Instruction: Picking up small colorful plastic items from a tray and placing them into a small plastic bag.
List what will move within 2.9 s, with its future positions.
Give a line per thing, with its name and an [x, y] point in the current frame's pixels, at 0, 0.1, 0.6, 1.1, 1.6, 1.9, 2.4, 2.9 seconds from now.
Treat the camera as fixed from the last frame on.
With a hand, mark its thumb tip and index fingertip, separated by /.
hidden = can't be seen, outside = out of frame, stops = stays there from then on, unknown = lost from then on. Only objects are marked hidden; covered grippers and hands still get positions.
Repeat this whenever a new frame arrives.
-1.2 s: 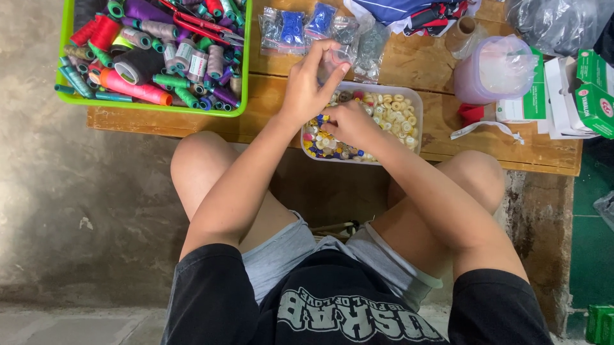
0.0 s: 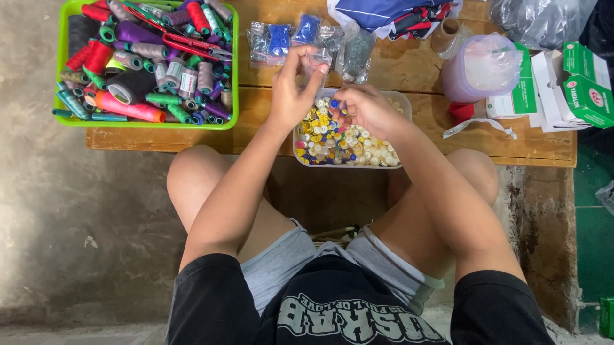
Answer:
small clear plastic zip bag: [315, 63] [315, 64] [320, 74] [337, 98] [337, 93] [340, 93] stops
small bunch of blue and yellow plastic buttons: [338, 106] [337, 110] hidden hidden hidden [374, 95] [376, 85] [374, 83]
left hand: [324, 68]/[316, 54] [325, 68]/[317, 54] [332, 79]/[327, 66] [352, 106]/[349, 91] [350, 103]/[349, 84] [351, 104]/[349, 85] [345, 95]/[342, 78] [348, 100]/[343, 84]
right hand: [337, 98]/[336, 104] [329, 98]/[333, 108] [355, 78]/[353, 83] [350, 79]/[351, 90] [348, 79]/[349, 82] [359, 72]/[349, 75] [380, 83]/[365, 71] [372, 83]/[363, 65]

